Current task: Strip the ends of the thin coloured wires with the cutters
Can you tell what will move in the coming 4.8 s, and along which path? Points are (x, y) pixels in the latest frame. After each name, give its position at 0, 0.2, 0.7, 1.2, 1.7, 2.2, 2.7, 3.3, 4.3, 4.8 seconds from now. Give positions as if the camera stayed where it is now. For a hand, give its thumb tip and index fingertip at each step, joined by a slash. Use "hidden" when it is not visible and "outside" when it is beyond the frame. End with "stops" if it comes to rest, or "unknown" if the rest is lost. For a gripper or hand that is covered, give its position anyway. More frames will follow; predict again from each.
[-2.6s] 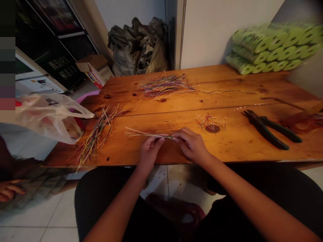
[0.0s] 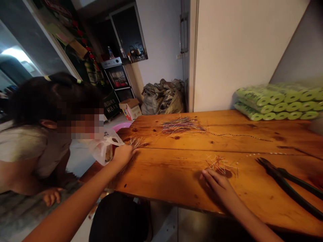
bunch of thin dark wires: hidden hidden hidden hidden (168, 134) (189, 163) (191, 171) (190, 182) stops
left hand: (138, 149)/(132, 152) (158, 142)/(154, 143) (172, 135)/(168, 134) (174, 132)/(171, 129) (171, 140)/(172, 142) (182, 181)/(185, 187) (187, 174)/(189, 172) (183, 164)/(183, 167) (184, 170)/(184, 170) (188, 175)/(190, 179)
right hand: (203, 171)/(202, 182) (197, 178)/(198, 188) (196, 176)/(196, 187) (195, 177)/(198, 188) (196, 171)/(197, 184) (195, 166)/(188, 169) (191, 176)/(192, 185) (188, 182)/(191, 192) (190, 185)/(190, 195) (192, 181)/(194, 196)

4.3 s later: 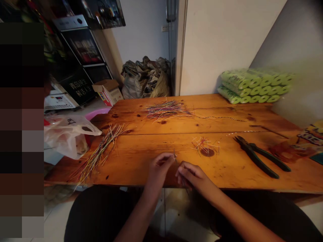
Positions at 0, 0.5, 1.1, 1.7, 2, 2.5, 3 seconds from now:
bunch of thin dark wires: (178, 167) (178, 165) (178, 164) (177, 164) (178, 165) (178, 166) (183, 159)
left hand: (171, 154)/(172, 154) (175, 159)/(178, 163) (173, 158)/(173, 158) (174, 157)/(175, 163) (175, 157)/(176, 162) (166, 154)/(167, 158) (165, 154)/(164, 156)
right hand: (177, 169)/(177, 178) (180, 165)/(181, 178) (180, 164)/(181, 178) (178, 166)/(179, 180) (178, 167)/(179, 179) (178, 165)/(179, 178) (184, 158)/(182, 166)

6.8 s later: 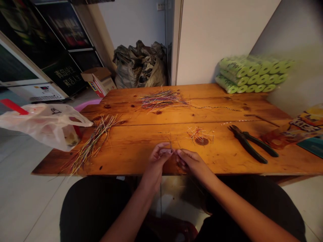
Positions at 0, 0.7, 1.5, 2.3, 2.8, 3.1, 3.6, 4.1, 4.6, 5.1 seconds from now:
bunch of thin dark wires: (176, 151) (174, 153) (173, 161) (178, 144) (178, 144) (178, 144) (178, 144) (179, 143) (178, 147) (174, 148)
thin red wire: hidden hidden hidden hidden hidden hidden (142, 109) (145, 121) (150, 143) (182, 172)
left hand: (173, 151)/(168, 145) (174, 152)/(174, 154) (173, 158)/(174, 161) (137, 116)/(132, 115) (134, 114)/(132, 114) (136, 112)/(131, 110) (139, 112)/(136, 112) unknown
right hand: (177, 149)/(179, 161) (174, 153)/(176, 167) (173, 163)/(176, 173) (180, 144)/(182, 153) (178, 144)/(180, 153) (177, 143)/(179, 152) (177, 143)/(179, 152) (180, 143)/(181, 151) (176, 146)/(175, 151) (174, 145)/(168, 155)

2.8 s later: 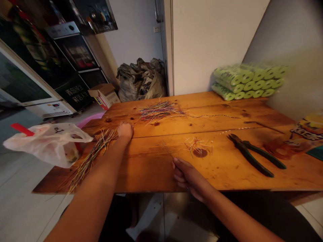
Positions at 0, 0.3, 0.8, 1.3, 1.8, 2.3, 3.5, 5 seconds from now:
bunch of thin dark wires: (173, 158) (173, 158) (173, 158) (175, 157) (174, 161) (169, 162) (161, 180) (159, 184)
thin red wire: hidden hidden (140, 121) (142, 134) (146, 157) (178, 190) (171, 203) (173, 196)
right hand: (173, 158)/(176, 168) (172, 157)/(175, 166) (173, 157)/(175, 167) (175, 157)/(177, 166) (172, 160)/(171, 165) (168, 160)/(164, 170) (160, 180)/(169, 195) (159, 184)/(169, 197)

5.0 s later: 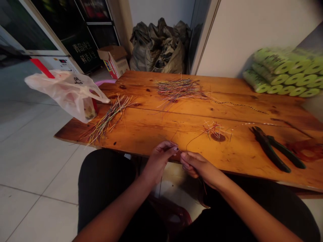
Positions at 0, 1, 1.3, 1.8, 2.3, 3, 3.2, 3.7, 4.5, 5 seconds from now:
bunch of thin dark wires: (182, 153) (184, 145) (183, 146) (186, 144) (186, 143) (184, 146) (184, 147) (185, 146) (197, 140) (185, 149)
thin red wire: (194, 165) (196, 162) (196, 163) (197, 163) (197, 162) (193, 164) (194, 164) (195, 163) (199, 158) (194, 162)
left hand: (179, 147)/(174, 147) (159, 135)/(156, 137) (159, 135)/(156, 137) (150, 132)/(148, 133) (183, 149)/(183, 141) (172, 140)/(170, 140) (167, 137)/(165, 137) (152, 128)/(148, 129) (174, 146)/(172, 145) (179, 146)/(179, 147)
right hand: (182, 153)/(189, 165) (184, 146)/(188, 159) (184, 148)/(188, 162) (185, 147)/(191, 160) (186, 145)/(191, 158) (184, 147)/(188, 162) (184, 147)/(188, 162) (184, 147)/(187, 160) (196, 138)/(190, 148) (185, 147)/(184, 161)

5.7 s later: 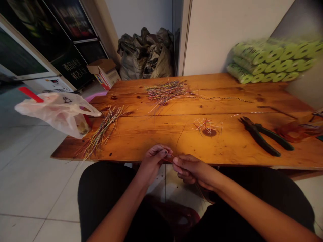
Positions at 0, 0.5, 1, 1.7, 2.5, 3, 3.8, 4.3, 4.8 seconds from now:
bunch of thin dark wires: (174, 159) (177, 151) (176, 152) (177, 150) (172, 156) (173, 159) (172, 153) stops
thin red wire: (186, 168) (190, 165) (189, 166) (188, 162) (183, 166) (186, 170) (184, 163) (185, 162) (185, 155)
left hand: (167, 151)/(167, 150) (162, 148)/(160, 144) (156, 145)/(155, 145) (167, 152)/(168, 152) (169, 150)/(169, 148) (170, 150)/(169, 150) (167, 148)/(158, 141) (156, 146)/(160, 137) (158, 148)/(160, 144)
right hand: (173, 158)/(182, 172) (176, 151)/(182, 165) (175, 152)/(180, 166) (175, 150)/(179, 163) (172, 156)/(178, 171) (173, 164)/(172, 177) (173, 154)/(176, 166) (174, 157)/(176, 163) (181, 153)/(182, 157)

